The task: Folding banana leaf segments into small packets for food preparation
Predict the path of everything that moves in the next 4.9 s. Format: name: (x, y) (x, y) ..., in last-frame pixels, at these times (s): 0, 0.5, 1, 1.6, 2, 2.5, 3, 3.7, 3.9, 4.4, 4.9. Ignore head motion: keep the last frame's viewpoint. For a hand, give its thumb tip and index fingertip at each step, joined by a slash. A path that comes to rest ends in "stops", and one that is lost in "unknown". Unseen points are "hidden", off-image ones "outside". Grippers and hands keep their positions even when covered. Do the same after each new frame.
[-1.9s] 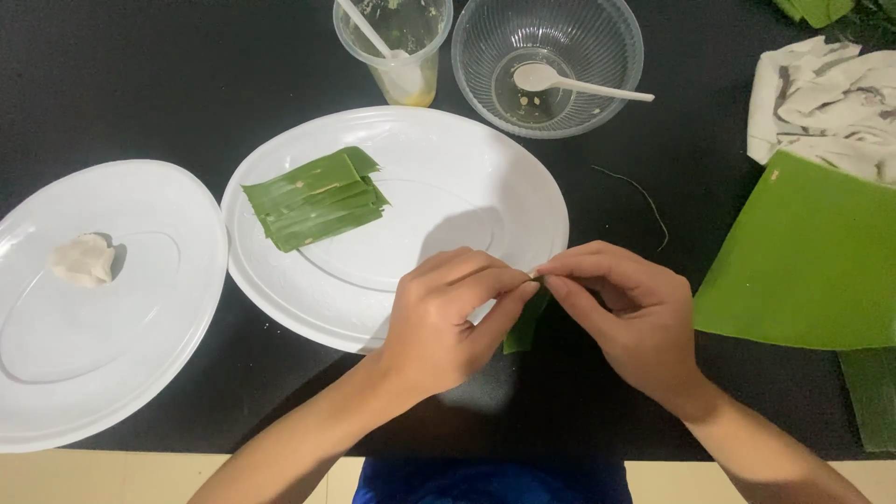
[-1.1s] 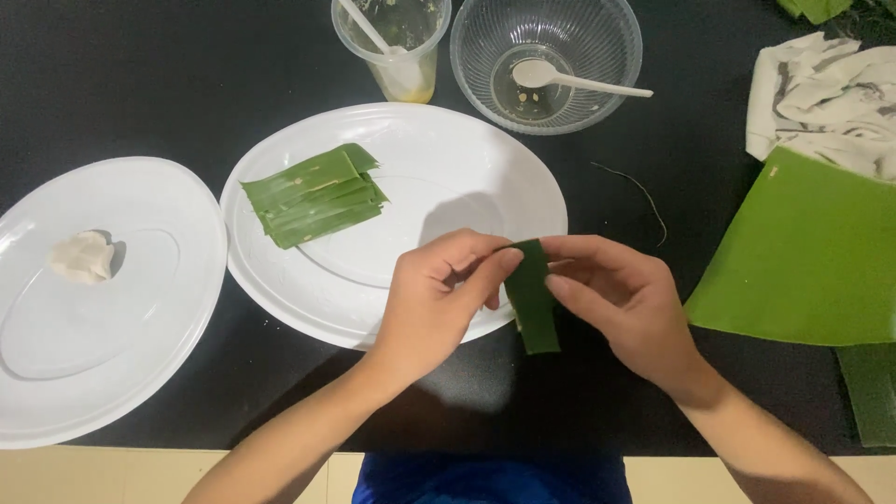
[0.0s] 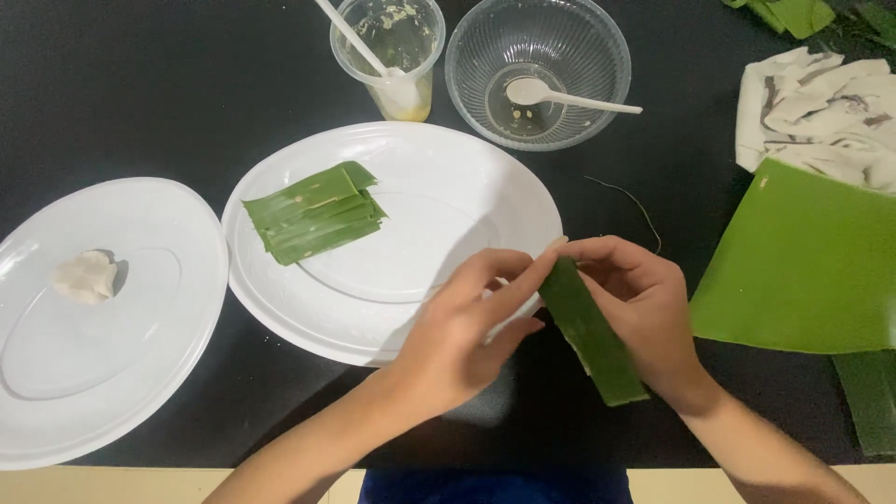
narrow banana leaf piece: (588, 329) (507, 275) (528, 301) (540, 280) (530, 283) (538, 278) (530, 298) (518, 317) (518, 319) (529, 328) (528, 328)
left hand: (533, 320)/(554, 251) (505, 276)/(476, 203) (520, 291)/(529, 247) (510, 269)/(520, 246) (510, 278)/(521, 255) (497, 281)/(516, 275) (544, 339)/(544, 261) (521, 326)/(506, 315) (521, 324)/(505, 315) (516, 320)/(513, 318) (508, 315)/(512, 324)
right hand: (560, 279)/(546, 254) (542, 292)/(531, 277) (539, 296)/(526, 283) (551, 276)/(540, 264) (545, 281)/(533, 272) (565, 277)/(532, 262) (549, 299)/(537, 289) (531, 314)/(524, 323) stops

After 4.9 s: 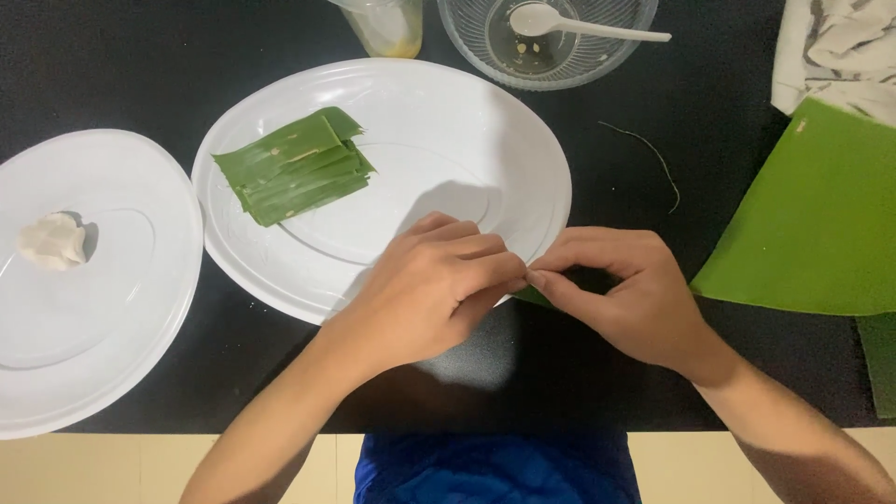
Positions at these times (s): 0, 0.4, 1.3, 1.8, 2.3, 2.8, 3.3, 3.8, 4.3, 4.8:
narrow banana leaf piece: (531, 294) (540, 289) (533, 285) (540, 282) (541, 263) (545, 273) (544, 272) (557, 266) (559, 261) (552, 270)
left hand: (509, 280)/(513, 290) (513, 270)/(518, 277) (519, 279)/(509, 281) (513, 271)/(515, 279) (513, 268)/(502, 260) (522, 286)/(505, 282) (522, 284)/(516, 290) (502, 269)/(511, 283) (516, 260)/(518, 257) (508, 281)/(520, 280)
right hand: (530, 278)/(533, 292) (536, 267)/(539, 278) (534, 278)/(528, 283) (539, 274)/(535, 278) (539, 279)/(530, 273) (537, 284)/(524, 284) (535, 286)/(532, 295) (540, 276)/(536, 285) (538, 281)/(540, 300) (538, 286)/(533, 297)

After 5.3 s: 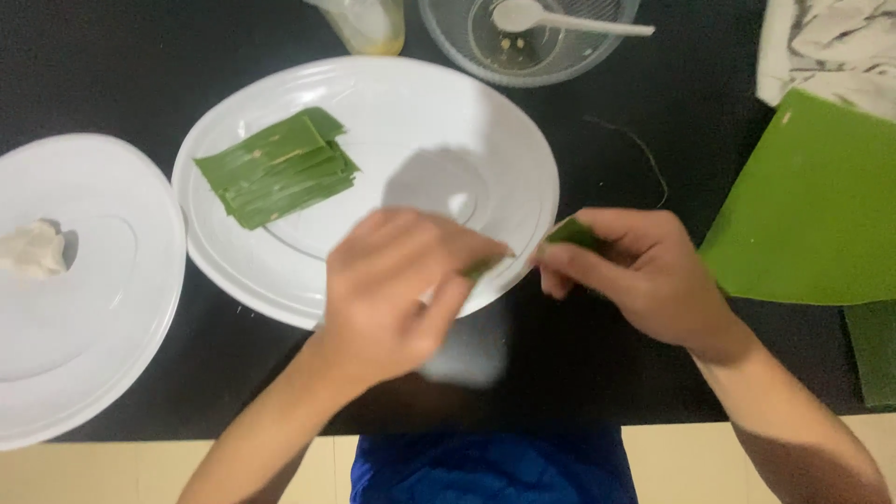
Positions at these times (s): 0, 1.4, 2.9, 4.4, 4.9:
narrow banana leaf piece: (571, 235) (284, 180) (267, 174) (301, 168) (230, 188)
large light green banana leaf: (809, 209) (809, 209) (836, 210) outside outside
left hand: (474, 253)/(498, 254) (289, 162)/(281, 107) (391, 235)/(372, 174) (359, 211)/(354, 174) (534, 294)/(563, 160)
right hand: (544, 255)/(537, 271) (596, 297)/(588, 254) outside unknown

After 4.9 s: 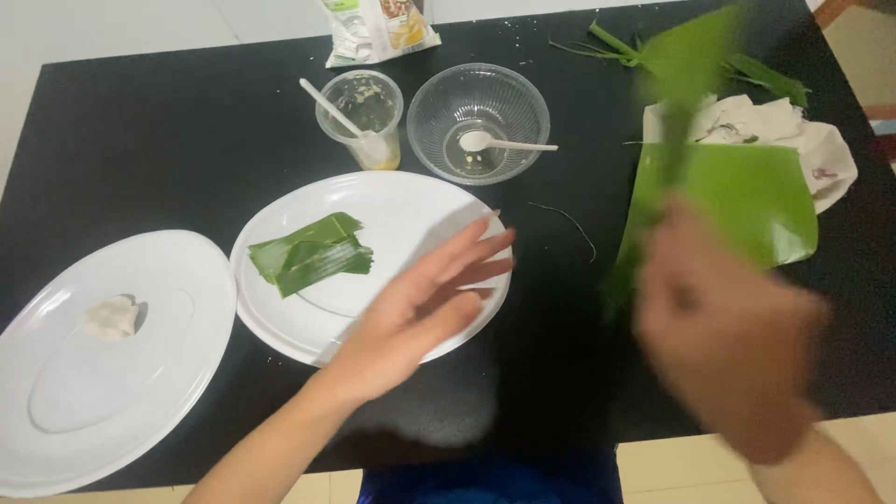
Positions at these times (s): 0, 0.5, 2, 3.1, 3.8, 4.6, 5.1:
dark green split banana leaf: (675, 126) (444, 4) (484, 93) (505, 101) (503, 98) (505, 91) (515, 113)
left hand: (476, 298)/(485, 222) (439, 114)/(478, 73) (417, 77)/(374, 56) (467, 126)/(428, 83) (463, 130)/(434, 79) (464, 129)/(435, 80) (482, 145)/(454, 115)
right hand: (669, 244)/(669, 207) (505, 170)/(587, 4) (530, 80)/(520, 65) (503, 145)/(519, 102) (506, 141)/(517, 87) (506, 134)/(518, 72) (515, 116)/(515, 63)

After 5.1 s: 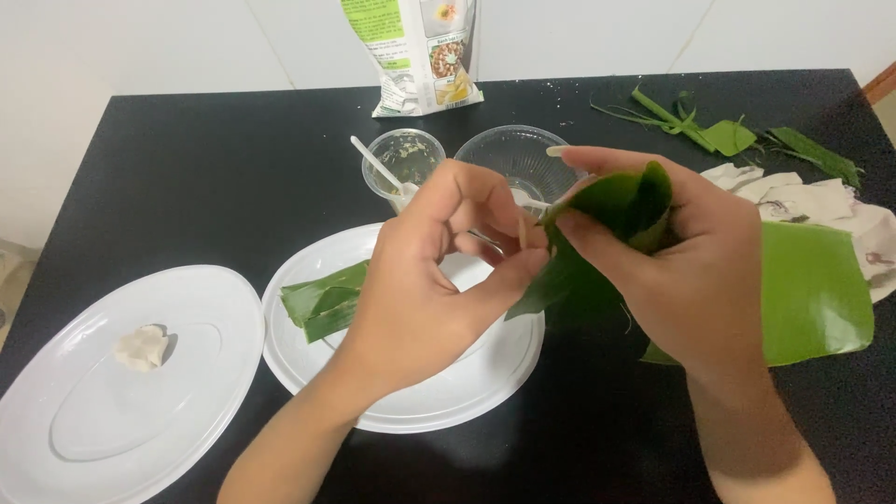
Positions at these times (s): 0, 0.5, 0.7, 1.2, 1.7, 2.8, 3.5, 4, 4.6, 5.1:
dark green split banana leaf: (585, 259) (564, 246) (568, 253) (565, 252) (577, 249) (619, 223) (677, 204) (665, 208) (581, 230) (556, 318)
thin banana leaf string: hidden hidden hidden hidden hidden (515, 290) (481, 441) (486, 470) outside (453, 302)
left hand: (534, 252)/(510, 226) (532, 220)/(483, 190) (539, 239)/(492, 215) (544, 243)/(495, 213) (551, 258)/(505, 200) (516, 317)/(503, 272) outside outside (298, 452)/(229, 411) (451, 276)/(446, 277)
right hand: (566, 213)/(570, 164) (539, 226)/(558, 193) (548, 217)/(559, 184) (540, 220)/(542, 187) (548, 212)/(574, 206) (611, 161)/(640, 156) (731, 89)/(770, 52) (715, 88)/(745, 80) (593, 140)/(601, 150) (530, 247)/(515, 240)

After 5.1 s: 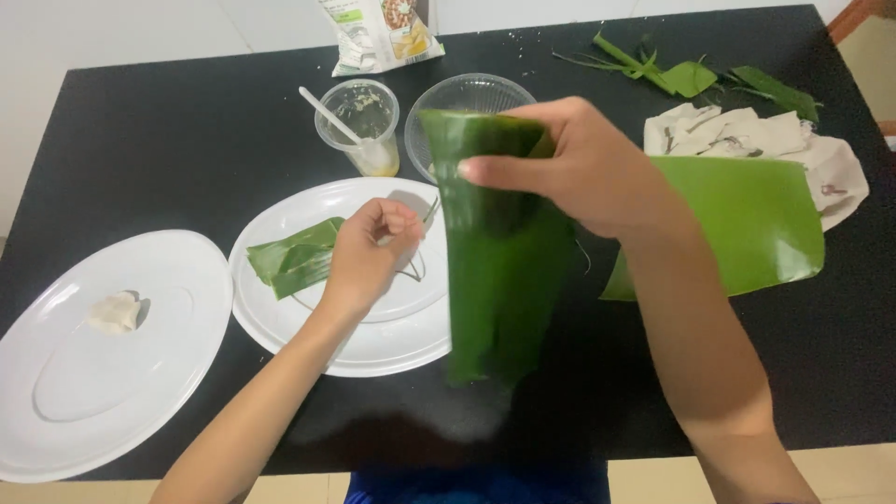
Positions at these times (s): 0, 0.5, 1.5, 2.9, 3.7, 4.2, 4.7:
dark green split banana leaf: (501, 245) (507, 212) (514, 200) (452, 263) (456, 275) (451, 282) (449, 282)
thin banana leaf string: (420, 252) (424, 252) (292, 274) (266, 247) stops
left hand: (416, 226)/(411, 227) (383, 207)/(384, 195) (320, 272)/(322, 266) (394, 236)/(361, 224) (400, 239)/(370, 225) (397, 241)/(365, 221) (398, 242)/(373, 225)
right hand: (470, 174)/(462, 173) (479, 139)/(481, 144) (492, 141)/(488, 123) (418, 227)/(426, 217) (420, 233)/(415, 192) (413, 236)/(403, 184) (416, 237)/(401, 187)

